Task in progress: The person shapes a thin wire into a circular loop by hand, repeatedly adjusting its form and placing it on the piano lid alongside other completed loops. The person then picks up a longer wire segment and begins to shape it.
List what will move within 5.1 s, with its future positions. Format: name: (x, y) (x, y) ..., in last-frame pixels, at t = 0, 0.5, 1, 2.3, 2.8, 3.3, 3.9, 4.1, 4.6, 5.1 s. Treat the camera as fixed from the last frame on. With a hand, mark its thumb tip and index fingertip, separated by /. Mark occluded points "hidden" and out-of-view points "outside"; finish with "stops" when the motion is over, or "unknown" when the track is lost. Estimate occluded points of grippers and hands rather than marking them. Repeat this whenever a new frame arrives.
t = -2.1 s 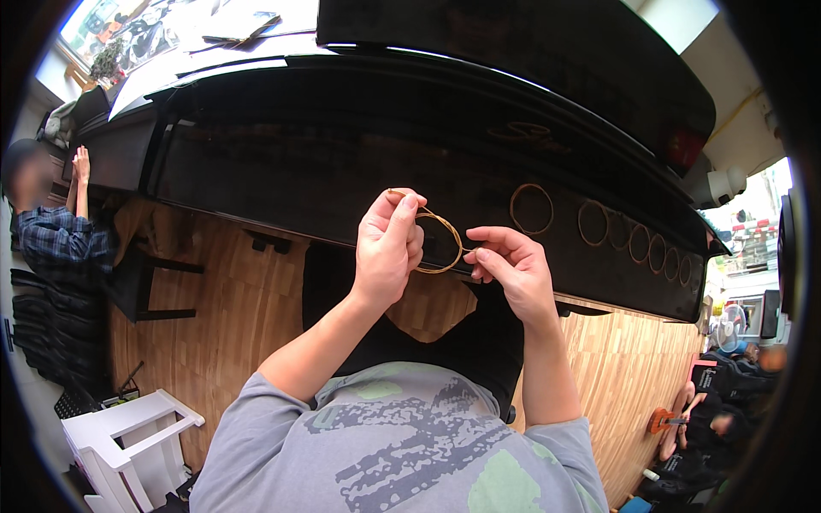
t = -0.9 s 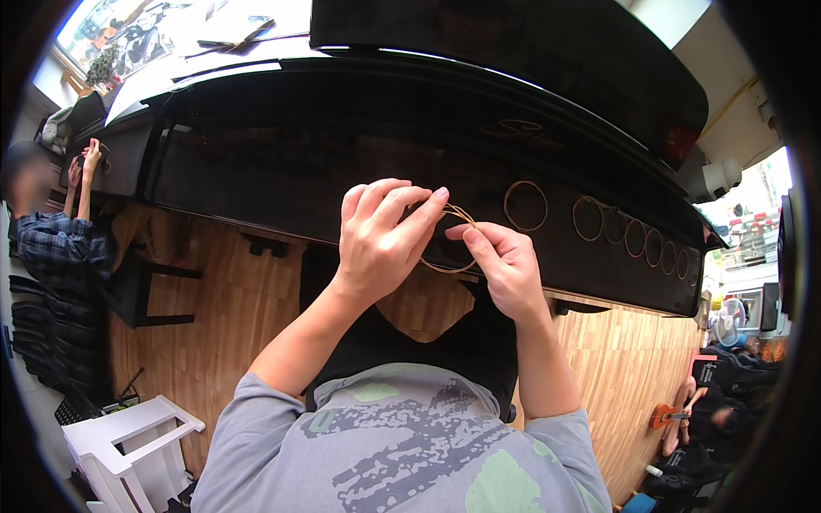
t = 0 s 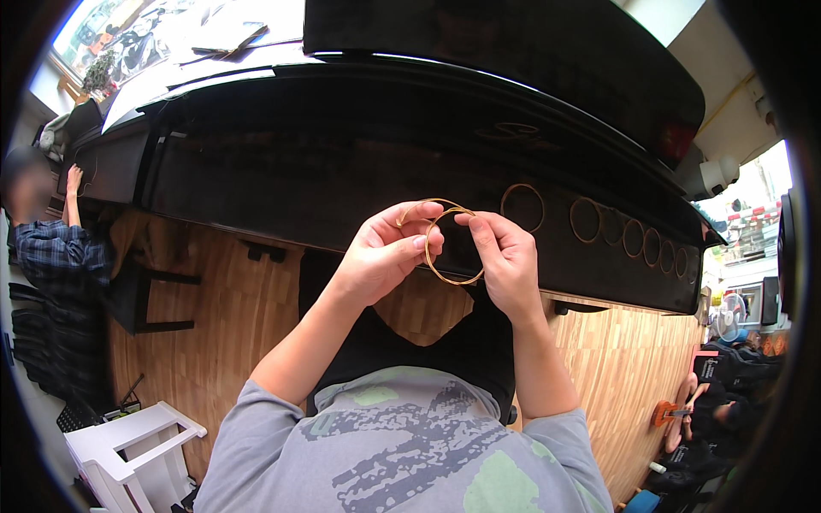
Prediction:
coiled brass guitar string: (457, 245) (457, 237) (455, 239) (447, 267) (456, 248) (449, 240) (429, 247) (427, 243) (431, 246) (438, 240)
left hand: (424, 239)/(435, 199) (436, 233)/(440, 194) (431, 228)/(443, 206) (421, 271)/(431, 270) (422, 249)/(429, 247) (425, 232)/(429, 219) (410, 217)/(430, 205) (411, 209)/(427, 210) (415, 214)/(429, 212) (416, 215)/(433, 203)
right hand: (477, 220)/(462, 222) (477, 216)/(463, 217) (477, 217)/(465, 214) (458, 223)/(437, 241) (476, 223)/(460, 217) (465, 232)/(459, 220) (464, 260)/(448, 256) (466, 257)/(454, 255) (446, 266)/(445, 267) (459, 250)/(453, 251)

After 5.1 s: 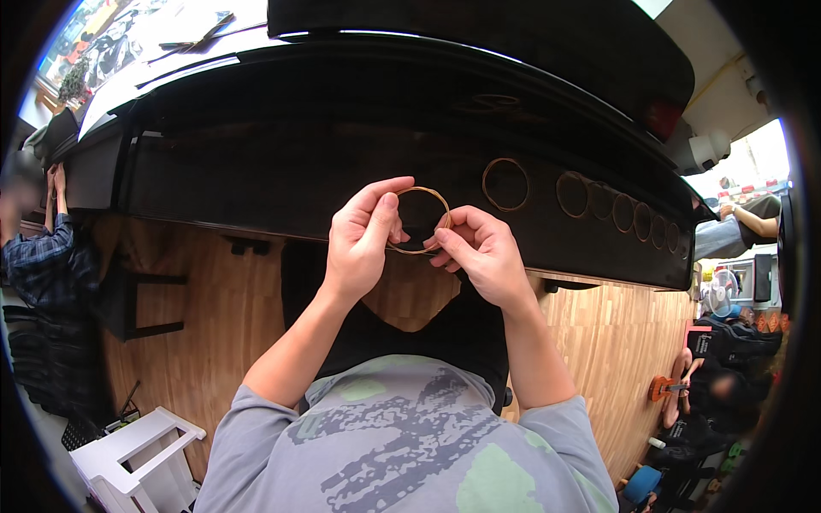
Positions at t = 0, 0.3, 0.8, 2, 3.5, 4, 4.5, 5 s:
coiled brass guitar string: (418, 221) (424, 223) (429, 223) (435, 228) (438, 248) (446, 260) (419, 290) (475, 294)
left hand: (393, 195)/(412, 183) (394, 190)/(418, 181) (393, 190)/(411, 173) (420, 214)/(423, 207) (454, 229)/(451, 221) (448, 244)/(443, 235) (412, 275)/(420, 260) (446, 291)/(469, 281)
right hand: (441, 231)/(435, 232) (452, 221)/(441, 223) (461, 214)/(444, 221) (466, 223)/(449, 223) (464, 274)/(453, 259) (467, 286)/(465, 281) (446, 301)/(444, 302) (482, 256)/(472, 274)

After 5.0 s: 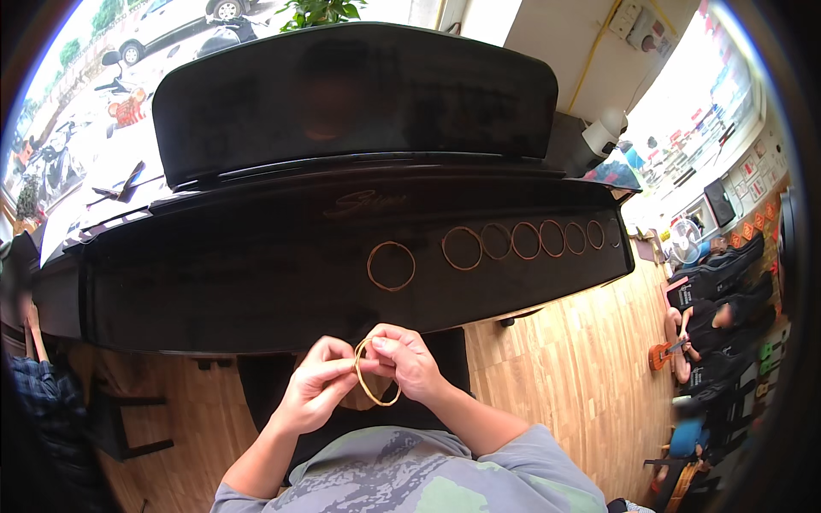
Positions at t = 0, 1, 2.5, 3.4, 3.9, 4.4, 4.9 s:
coiled brass guitar string: (378, 372) (362, 356) (367, 340) (370, 341) (339, 345) stops
left hand: (353, 376)/(368, 364) (363, 354)/(347, 344) (337, 353)/(353, 353) (343, 362)/(360, 365) (313, 331)/(323, 337) (308, 324)/(326, 339) (313, 331)/(330, 321)
right hand: (376, 339)/(371, 356) (363, 319)/(352, 333) (389, 304)/(377, 323) (381, 309)/(369, 316) (367, 343)/(357, 340) (366, 341)/(357, 341) (367, 332)/(359, 337)

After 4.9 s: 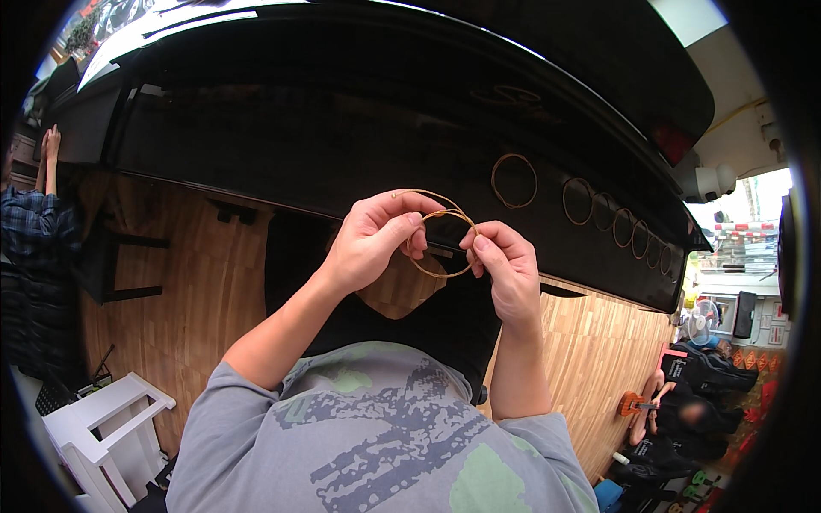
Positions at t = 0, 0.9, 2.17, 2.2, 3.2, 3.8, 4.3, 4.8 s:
coiled brass guitar string: (444, 241) (437, 232) (424, 226) (424, 232) (386, 273) (421, 309) (430, 311) (423, 306)
left hand: (417, 212)/(439, 209) (424, 208)/(434, 205) (409, 189)/(421, 198) (411, 193)/(422, 202) (388, 280)/(382, 250) (404, 302)/(410, 296) (408, 303)/(426, 299) (413, 299)/(421, 291)
right hand: (478, 237)/(464, 240) (467, 240)/(474, 200) (471, 238)/(465, 234) (468, 240)/(463, 237) (392, 301)/(391, 299) (433, 294)/(428, 299) (443, 295)/(428, 283) (432, 296)/(429, 285)

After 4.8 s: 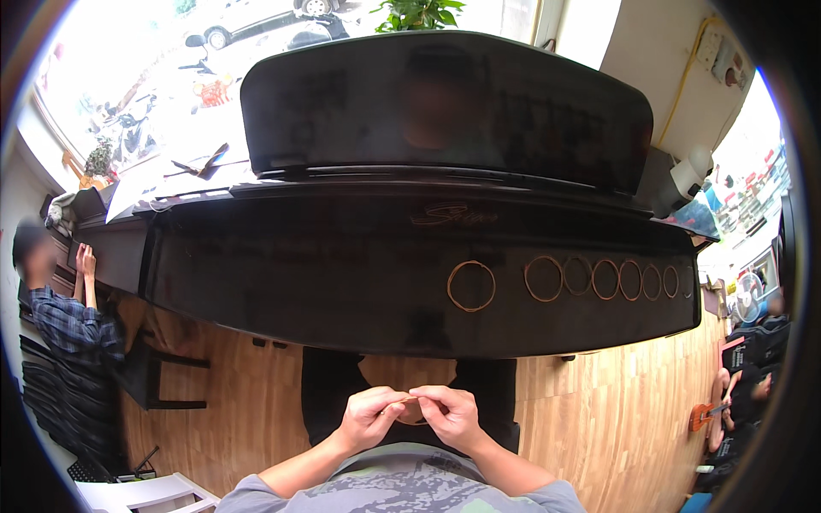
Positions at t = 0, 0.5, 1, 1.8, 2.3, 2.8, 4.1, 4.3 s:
coiled brass guitar string: (412, 409) (408, 419) (409, 425) (399, 416) (397, 425) (420, 386) stops
left hand: (402, 404)/(410, 396) (382, 411)/(387, 410) (389, 415)/(391, 410) (398, 401)/(395, 390) (404, 411)/(398, 406) (396, 387)/(416, 373) (411, 374)/(421, 387) (409, 376)/(418, 389)
right hand: (417, 400)/(412, 391) (407, 406)/(402, 402) (413, 399)/(405, 401) (419, 397)/(417, 395) (405, 405)/(405, 395) (429, 367)/(432, 359) (426, 365)/(427, 357) (424, 367)/(426, 359)

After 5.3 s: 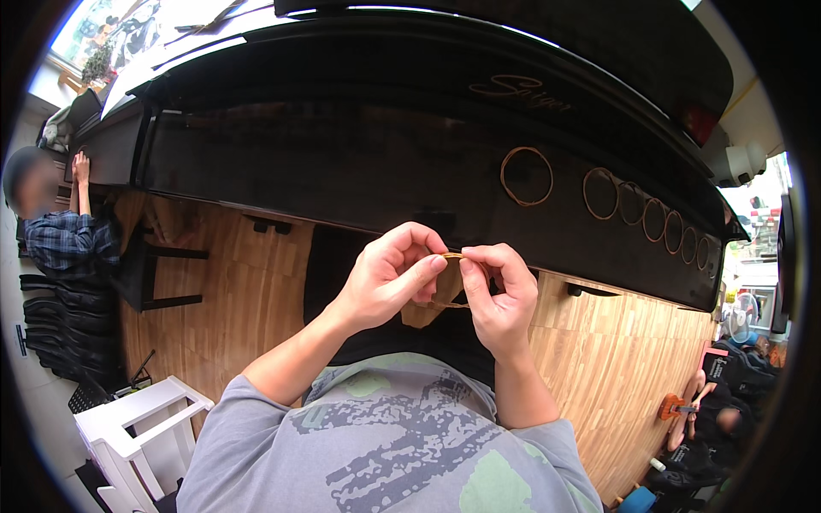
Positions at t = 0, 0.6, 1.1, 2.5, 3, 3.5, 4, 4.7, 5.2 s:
coiled brass guitar string: (452, 280) (449, 270) (443, 259) (448, 282) (439, 292) (439, 289) (439, 281) (428, 246) (426, 266)
left hand: (440, 258)/(442, 251) (431, 245)/(441, 242) (418, 230)/(431, 229) (451, 283)/(460, 254) (435, 265)/(440, 265) (429, 268)/(432, 265) (422, 255)/(429, 246) (400, 233)/(371, 185) (414, 240)/(437, 212)
right hand: (465, 263)/(468, 255) (488, 248)/(490, 234) (502, 245)/(501, 225) (468, 283)/(461, 291) (459, 283)/(449, 291) (457, 281)/(448, 288) (457, 273)/(441, 264) (455, 261)/(451, 234) (451, 278)/(441, 248)

